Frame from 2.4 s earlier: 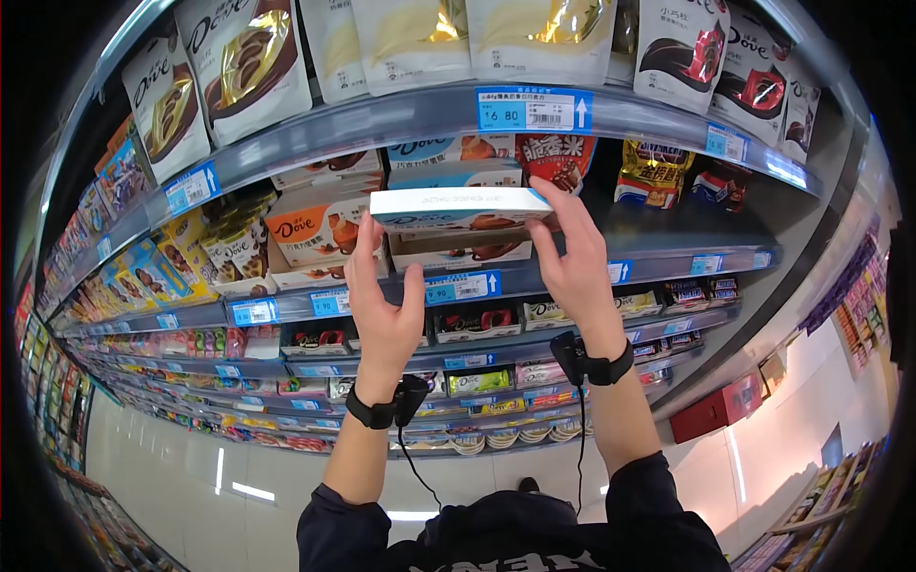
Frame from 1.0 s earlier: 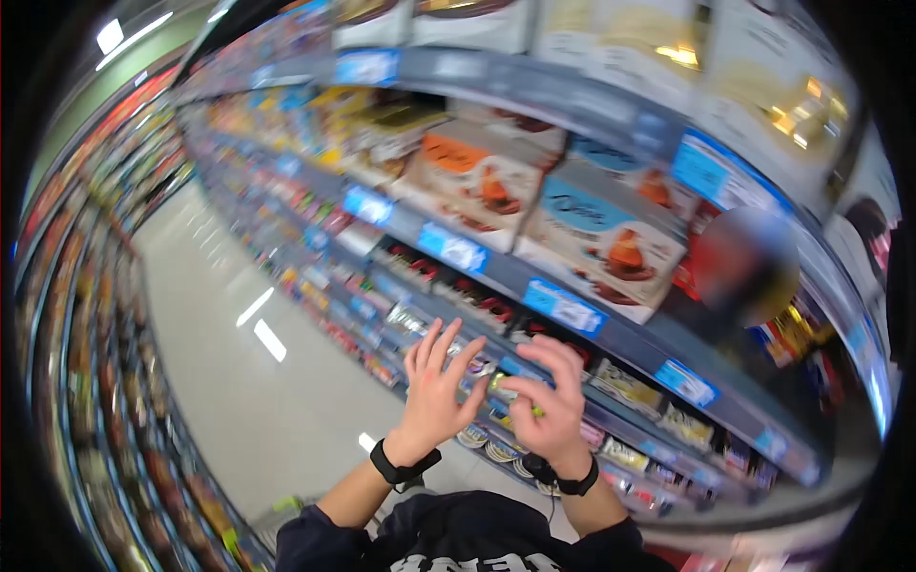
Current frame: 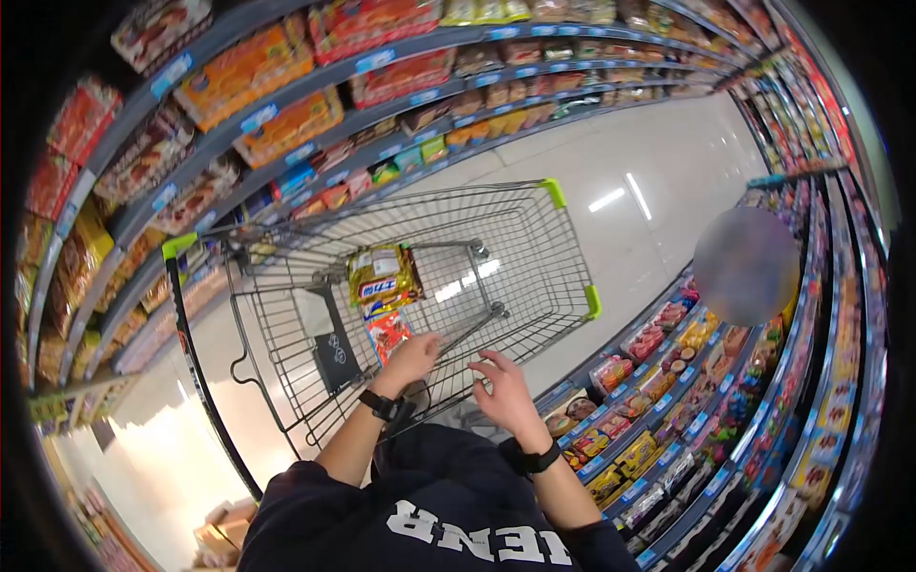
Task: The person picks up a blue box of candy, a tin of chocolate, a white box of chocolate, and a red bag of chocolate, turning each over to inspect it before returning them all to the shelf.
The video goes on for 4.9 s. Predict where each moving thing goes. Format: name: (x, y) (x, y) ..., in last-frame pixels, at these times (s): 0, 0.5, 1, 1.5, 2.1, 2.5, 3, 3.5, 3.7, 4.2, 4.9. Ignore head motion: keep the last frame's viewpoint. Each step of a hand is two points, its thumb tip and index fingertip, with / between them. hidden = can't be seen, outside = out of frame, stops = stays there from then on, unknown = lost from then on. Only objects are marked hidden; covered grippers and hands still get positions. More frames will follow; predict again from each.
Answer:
red chocolate bag with pony: (388, 336) (388, 332) (394, 338) (426, 317) (634, 541) outside outside outside outside outside outside
left hand: (438, 349)/(439, 339) (387, 352)/(387, 354) (399, 364)/(398, 366) (419, 327)/(429, 290) (598, 544)/(608, 523) outside outside outside outside outside outside
right hand: (481, 381)/(474, 365) (413, 339)/(419, 333) (415, 357)/(418, 357) (448, 341)/(453, 337) (646, 565)/(630, 535) outside outside outside outside outside outside

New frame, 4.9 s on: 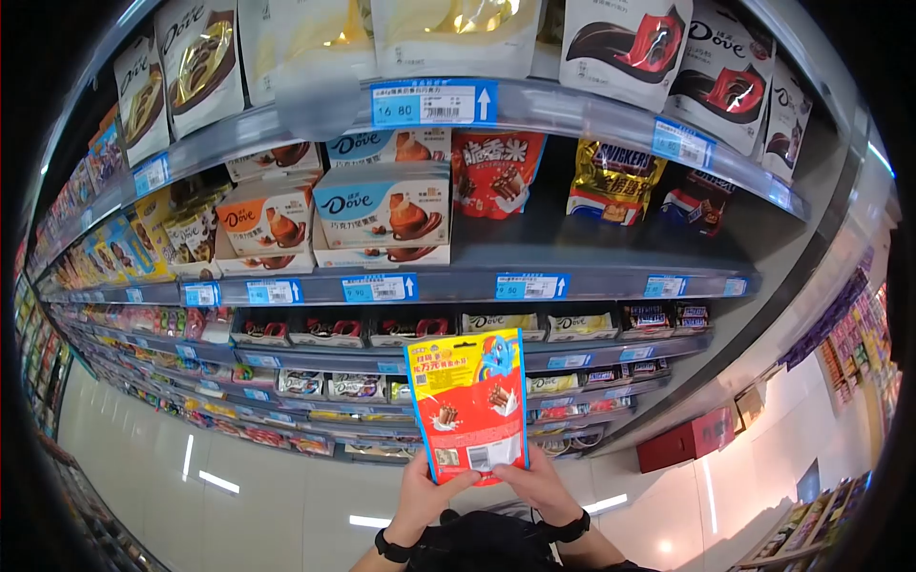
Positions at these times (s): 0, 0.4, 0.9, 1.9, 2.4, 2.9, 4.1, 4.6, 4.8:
red chocolate bag with pony: (469, 405) (479, 408) (517, 388) (497, 369) (533, 200) (503, 190) (497, 179) stops
left hand: (474, 476)/(458, 443) (481, 474)/(465, 439) (494, 470)/(454, 422) (469, 421)/(459, 387) (523, 294)/(519, 249) (550, 268)/(522, 237) outside outside outside
right hand: (493, 469)/(492, 438) (496, 473)/(493, 439) (507, 458)/(515, 424) (535, 419)/(533, 398) (572, 225)/(568, 211) (541, 208)/(549, 200) (466, 567)/(453, 567) outside outside

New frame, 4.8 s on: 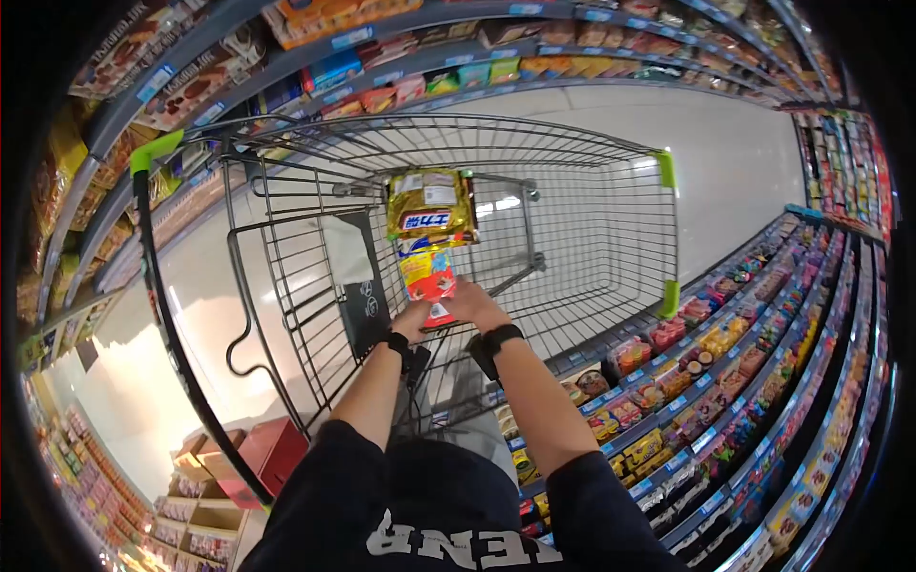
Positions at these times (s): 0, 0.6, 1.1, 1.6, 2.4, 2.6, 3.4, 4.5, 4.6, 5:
red chocolate bag with pony: (428, 280) (431, 299) (650, 381) (623, 562) outside outside outside outside stops
left hand: (434, 303)/(433, 305) (440, 301)/(446, 310) (643, 481)/(664, 425) outside outside outside outside outside outside outside
right hand: (437, 300)/(443, 292) (440, 309)/(452, 309) (626, 461)/(652, 431) outside outside outside outside outside outside outside

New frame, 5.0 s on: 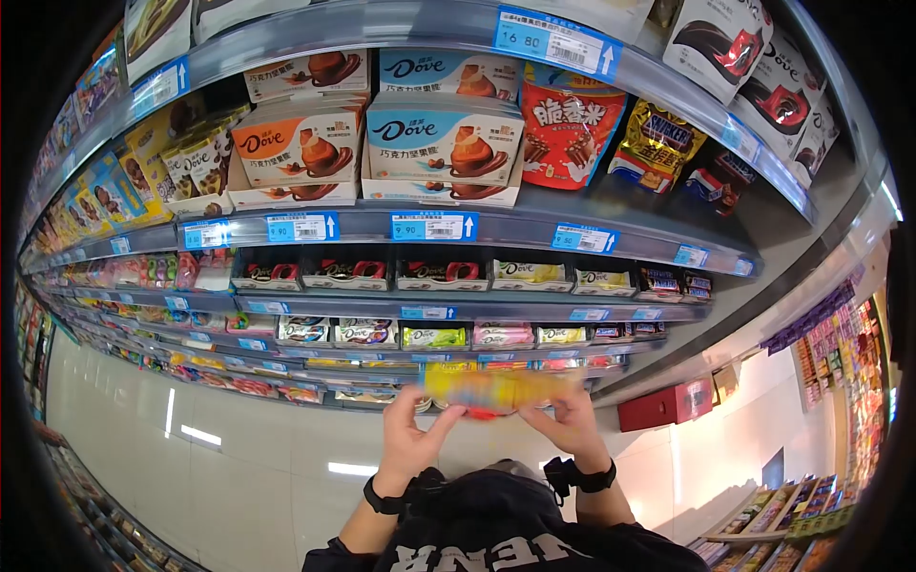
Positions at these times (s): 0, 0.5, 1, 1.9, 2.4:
red chocolate bag with pony: (494, 390) (503, 388) (544, 325) (601, 145) (590, 148)
left hand: (461, 414)/(444, 391) (410, 375)/(457, 360) (487, 391)/(495, 360) (569, 178)/(576, 137) (574, 203)/(583, 171)
right hand: (524, 421)/(525, 377) (579, 360)/(531, 356) (573, 392)/(565, 360) (634, 173)/(628, 152) (620, 181)/(616, 169)

